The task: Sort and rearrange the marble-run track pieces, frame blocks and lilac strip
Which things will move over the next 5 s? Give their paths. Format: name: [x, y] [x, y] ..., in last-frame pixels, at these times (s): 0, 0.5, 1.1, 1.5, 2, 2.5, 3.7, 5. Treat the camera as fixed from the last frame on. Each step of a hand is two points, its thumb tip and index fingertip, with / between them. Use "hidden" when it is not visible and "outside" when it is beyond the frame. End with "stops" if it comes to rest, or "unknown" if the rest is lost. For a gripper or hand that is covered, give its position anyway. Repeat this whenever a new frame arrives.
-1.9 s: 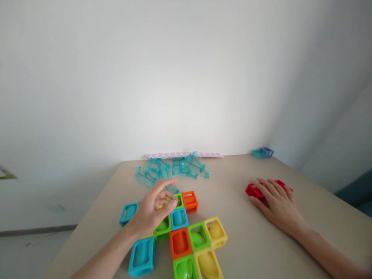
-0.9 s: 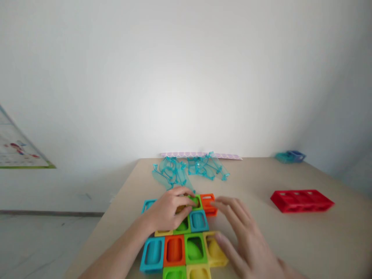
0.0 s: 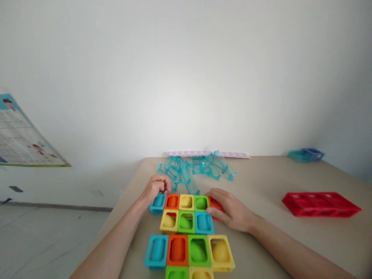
orange cube frame block: [216, 206] [217, 207] [217, 206] [218, 192] [198, 202] [181, 180] [168, 167] [172, 178]
orange cube frame block: [172, 201] [172, 201] [172, 201] [172, 201] [172, 201] [172, 201] [175, 199] [181, 193]
left hand: [164, 190]/[168, 192] [169, 199]/[173, 200] [198, 224]/[213, 215] [198, 221]/[204, 197] [194, 212]/[193, 195] [178, 180]/[180, 180] [164, 167]/[169, 172] [169, 176]/[173, 180]
right hand: [207, 209]/[204, 202] [209, 209]/[205, 202] [213, 208]/[204, 197] [222, 191]/[215, 179] [202, 218]/[202, 188] [206, 215]/[199, 202] [178, 202]/[183, 203] [183, 187]/[182, 201]

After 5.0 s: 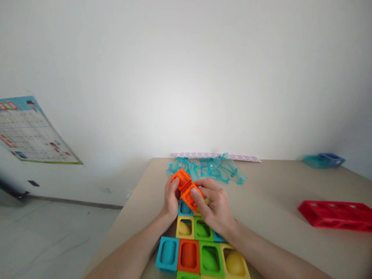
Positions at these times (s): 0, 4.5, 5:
orange cube frame block: [181, 180] [202, 200] [193, 192]
orange cube frame block: [192, 195] [221, 217] [212, 200]
orange cube frame block: [189, 256] [175, 268] [181, 239]
left hand: [178, 177]/[182, 182] [215, 211]/[205, 201] [208, 198]/[198, 192]
right hand: [194, 190]/[193, 203] [181, 255]/[180, 271] [193, 235]/[195, 245]

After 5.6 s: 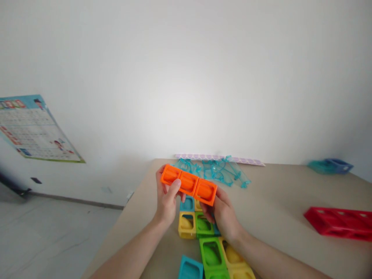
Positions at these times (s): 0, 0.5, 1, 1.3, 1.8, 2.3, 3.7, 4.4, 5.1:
orange cube frame block: [171, 176] [168, 177] [178, 174] [177, 176] [175, 181] [177, 184] [178, 179] [191, 189] outside
orange cube frame block: [188, 184] [187, 183] [195, 180] [194, 183] [193, 188] [194, 187] [195, 188] [208, 194] outside
orange cube frame block: [206, 191] [206, 189] [212, 185] [212, 189] [212, 196] [212, 193] [213, 198] hidden hidden
left hand: [178, 179]/[171, 169] [179, 184]/[166, 165] [186, 184]/[174, 164] [184, 185]/[173, 166] [182, 182]/[174, 164] [186, 189]/[178, 174] [188, 192]/[180, 170] [198, 206]/[190, 170] [193, 198]/[195, 182]
right hand: [205, 188]/[202, 195] [207, 187]/[202, 193] [201, 192]/[210, 177] [198, 196]/[209, 180] [204, 198]/[208, 185] [205, 193]/[209, 182] [203, 201]/[210, 191] [216, 202]/[205, 180] outside/[364, 226]

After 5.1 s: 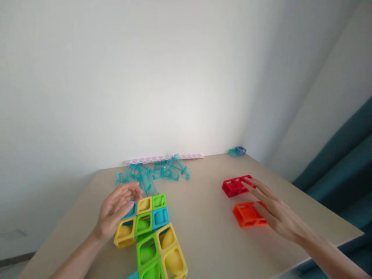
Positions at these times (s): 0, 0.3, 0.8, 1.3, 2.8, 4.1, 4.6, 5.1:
orange cube frame block: [244, 215] [241, 212] [238, 210] [236, 207] stops
blue cube frame block: [160, 218] [160, 218] [160, 218] [160, 218] [161, 220] [165, 205] [153, 204] [151, 204]
blue cube frame block: [130, 211] [130, 211] [130, 211] [130, 211] hidden [138, 208] [139, 210] [137, 209]
left hand: [133, 201]/[136, 185] [133, 201]/[137, 186] [134, 202]/[138, 187] [133, 199]/[138, 190] [152, 243]/[164, 208] [134, 192]/[142, 199] [136, 201]/[136, 209] [137, 197]/[137, 206]
right hand: [253, 204]/[242, 185] [235, 196]/[230, 180] [233, 195]/[225, 180] [228, 200]/[220, 184] [160, 217]/[162, 194] [165, 200]/[166, 196] [164, 209]/[152, 195] [157, 217]/[150, 194]

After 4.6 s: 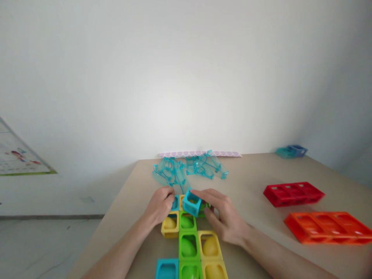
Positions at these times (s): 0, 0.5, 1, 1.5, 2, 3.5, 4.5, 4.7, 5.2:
blue cube frame block: [192, 202] [189, 201] [201, 187] [199, 195] [198, 202] [195, 194] [182, 185] [179, 182] [178, 184]
blue cube frame block: [175, 203] [174, 202] [177, 192] [180, 198] [181, 203] [178, 200] [169, 194] [167, 192] [164, 194]
blue cube frame block: [167, 270] [167, 270] [167, 270] [167, 270] [167, 270] [167, 270] [179, 190] [191, 170] [192, 176]
left hand: [173, 194]/[173, 202] [176, 192]/[175, 200] [176, 193]/[176, 187] [188, 209]/[183, 184] [192, 217]/[191, 189] [192, 209]/[190, 185] unknown
right hand: [204, 209]/[190, 193] [196, 216]/[188, 191] [203, 200]/[203, 185] [198, 210]/[204, 202] [195, 218]/[201, 214] [204, 215]/[201, 207] [179, 202]/[181, 192] [191, 173]/[186, 157] [195, 184]/[187, 171]

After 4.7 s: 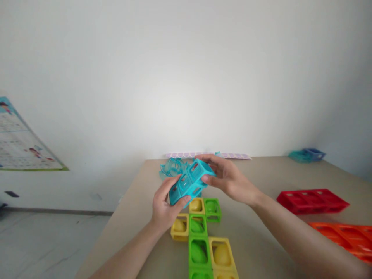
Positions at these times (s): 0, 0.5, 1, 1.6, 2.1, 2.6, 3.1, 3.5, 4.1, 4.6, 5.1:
orange cube frame block: [329, 232] [329, 232] [329, 232] [329, 232] [329, 232] [329, 232] [329, 240] [327, 237] [309, 226] stops
orange cube frame block: outside outside outside outside outside outside outside hidden hidden hidden [366, 232]
blue cube frame block: [188, 184] [187, 187] [197, 201] [198, 184] [279, 231] outside outside outside outside outside hidden
blue cube frame block: [177, 195] [174, 197] [181, 203] [181, 179] [252, 223] outside stops
blue cube frame block: [201, 173] [203, 178] [211, 199] [211, 190] [313, 238] outside stops
left hand: [187, 196]/[181, 176] [186, 199]/[182, 178] [194, 213]/[194, 199] [190, 207]/[178, 174] [185, 202]/[190, 188] [184, 202]/[189, 191] [184, 202]/[190, 192] [184, 204]/[190, 193] stops
right hand: [202, 175]/[197, 159] [206, 187]/[197, 173] [207, 212]/[207, 197] [196, 187]/[196, 178] unknown

